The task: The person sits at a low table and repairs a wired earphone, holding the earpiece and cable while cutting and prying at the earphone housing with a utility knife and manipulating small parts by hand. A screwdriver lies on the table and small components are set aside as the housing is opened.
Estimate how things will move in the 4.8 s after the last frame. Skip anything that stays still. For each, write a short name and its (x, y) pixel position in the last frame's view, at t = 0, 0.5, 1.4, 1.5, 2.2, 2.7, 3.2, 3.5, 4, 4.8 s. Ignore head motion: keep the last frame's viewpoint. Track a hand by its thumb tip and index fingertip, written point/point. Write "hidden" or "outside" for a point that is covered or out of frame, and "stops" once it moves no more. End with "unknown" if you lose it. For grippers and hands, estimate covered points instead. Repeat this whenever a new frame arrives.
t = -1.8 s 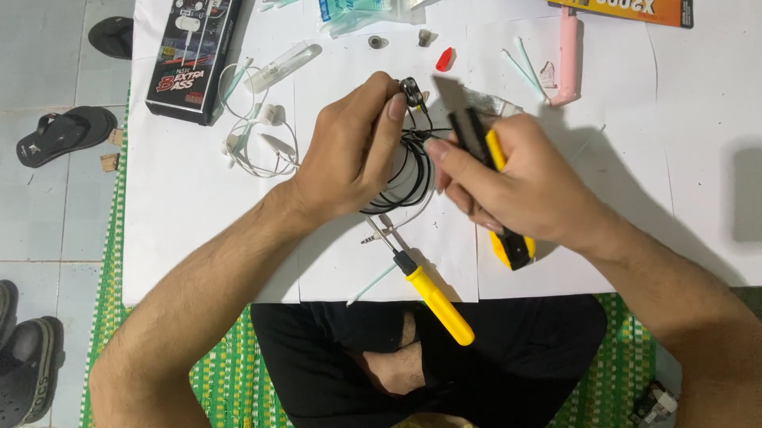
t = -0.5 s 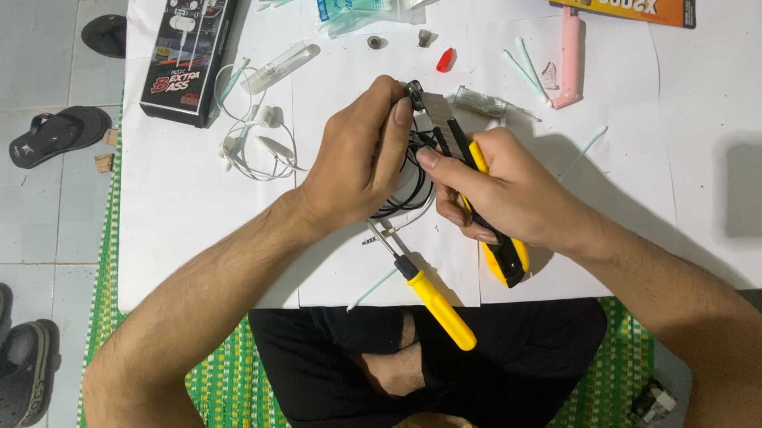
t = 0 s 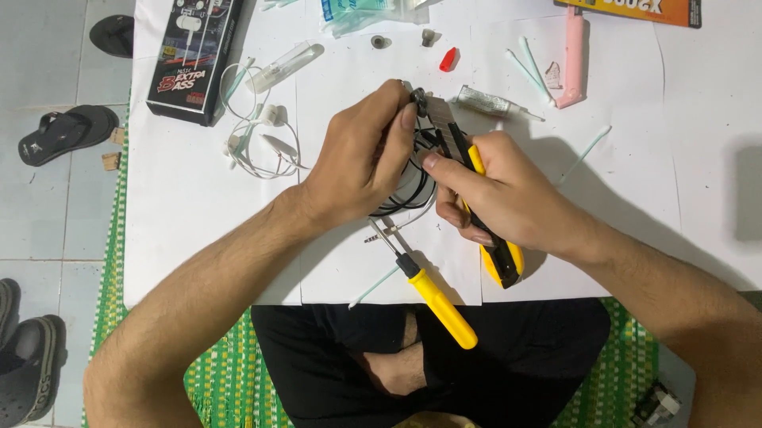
left hand: (412, 117)/(414, 127) (425, 121)/(420, 136) (419, 115)/(415, 127) (418, 116)/(417, 127) (406, 109)/(417, 134) (406, 116)/(411, 139) (406, 106)/(421, 148) (416, 111)/(421, 148) (422, 123)/(422, 151) (414, 121)/(421, 142)
right hand: (428, 166)/(451, 219) (432, 167)/(449, 209) (430, 174)/(448, 210) (430, 175)/(450, 211) (426, 164)/(455, 205) (427, 168)/(459, 198) (432, 159)/(460, 205) (434, 159)/(464, 210) stops

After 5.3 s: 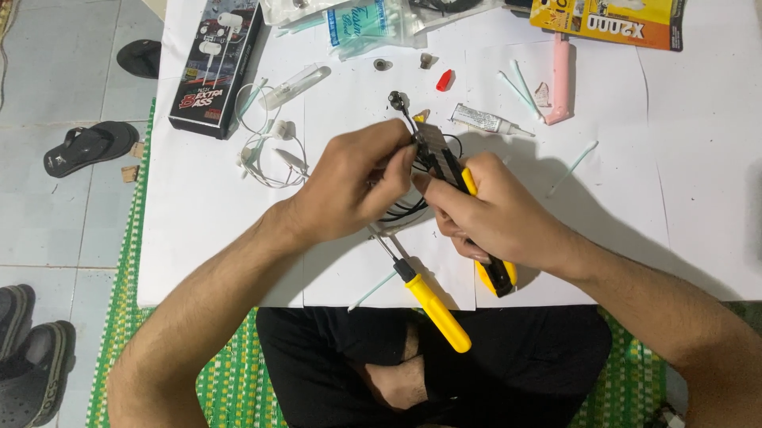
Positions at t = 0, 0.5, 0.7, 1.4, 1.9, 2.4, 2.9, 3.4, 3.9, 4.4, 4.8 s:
yellow and black utility knife: (467, 207) (474, 183) (475, 177) (477, 181) (470, 198) (466, 205) (464, 206) (463, 209) (459, 210) stops
black wired earphones: (412, 190) (402, 175) (407, 180) (409, 181) (405, 174) (404, 185) (403, 191) (403, 192) (406, 194) stops
left hand: (407, 152)/(413, 165) (385, 137)/(398, 160) (399, 159)/(398, 173) (405, 146)/(406, 189) (401, 134)/(398, 167) (400, 142)/(403, 171) (392, 156)/(389, 175) (391, 145)/(392, 173) (395, 151)/(396, 188) (388, 145)/(387, 183) (384, 141)/(398, 182)
right hand: (425, 188)/(462, 230) (434, 165)/(437, 171) (428, 178)/(426, 148) (427, 185)/(442, 174) (420, 187)/(431, 209) (421, 188)/(439, 220) (418, 190)/(436, 221) (418, 193)/(441, 224) (421, 185)/(440, 225) (420, 185)/(441, 226) (420, 184)/(451, 236)

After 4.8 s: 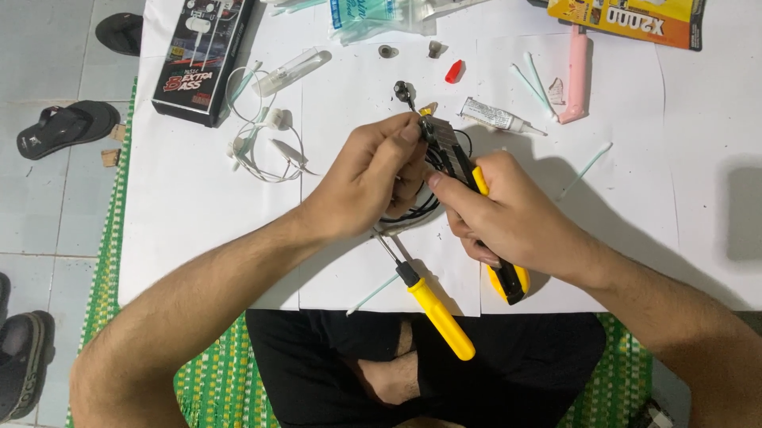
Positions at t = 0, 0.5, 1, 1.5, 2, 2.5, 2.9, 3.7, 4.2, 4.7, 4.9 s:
yellow and black utility knife: (476, 208) (479, 207) (479, 206) (480, 208) (476, 207) (482, 208) (479, 206) (493, 164) (494, 165) (484, 196) (480, 196)
black wired earphones: (425, 190) (428, 189) (430, 188) (426, 188) (425, 181) (426, 190) (417, 183) (426, 175) (422, 171) stops
left hand: (402, 129)/(415, 173) (416, 140)/(420, 185) (409, 125)/(426, 168) (419, 140)/(423, 178) (401, 119)/(418, 161) (424, 146)/(431, 179) (401, 138)/(419, 174) (425, 147)/(434, 130) (425, 138)/(419, 147) (418, 121)/(418, 129) (418, 125)/(420, 135)
right hand: (436, 175)/(468, 231) (446, 187)/(480, 235) (439, 177)/(472, 221) (445, 193)/(480, 235) (437, 181)/(468, 230) (445, 195)/(482, 240) (437, 195)/(474, 225) (438, 164)/(455, 172) (441, 162)/(447, 159) (436, 171)/(457, 206) (433, 174)/(455, 206)

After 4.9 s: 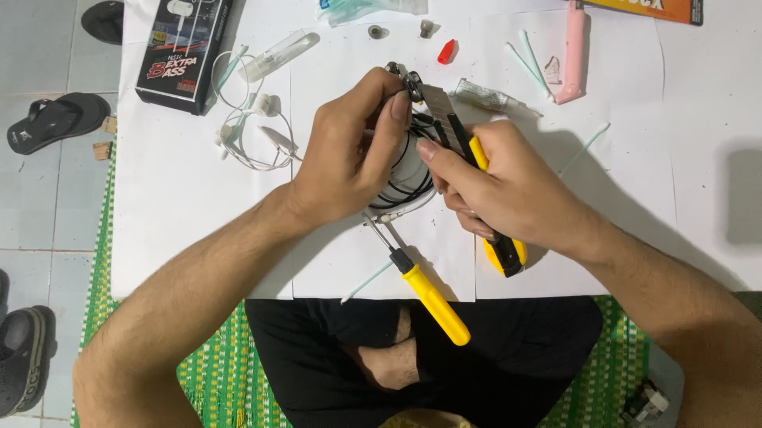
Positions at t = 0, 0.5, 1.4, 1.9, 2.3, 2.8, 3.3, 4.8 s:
yellow and black utility knife: (474, 178) (472, 179) (475, 185) (478, 189) (477, 179) (479, 187) (478, 182) (500, 152)
black wired earphones: (408, 155) (408, 157) (413, 154) (418, 158) (420, 165) (417, 168) (416, 172) (392, 172)
left hand: (406, 105)/(409, 116) (405, 106)/(407, 115) (414, 114)/(414, 119) (412, 124)/(409, 133) (421, 124)/(421, 124) (413, 137)/(416, 130) (412, 125)/(415, 115) (239, 390)/(228, 374)
right hand: (424, 157)/(448, 190) (424, 156)/(452, 190) (428, 162)/(453, 195) (428, 166)/(452, 204) (432, 152)/(449, 185) (429, 164)/(449, 205) (431, 158)/(443, 193) (439, 135)/(441, 145)

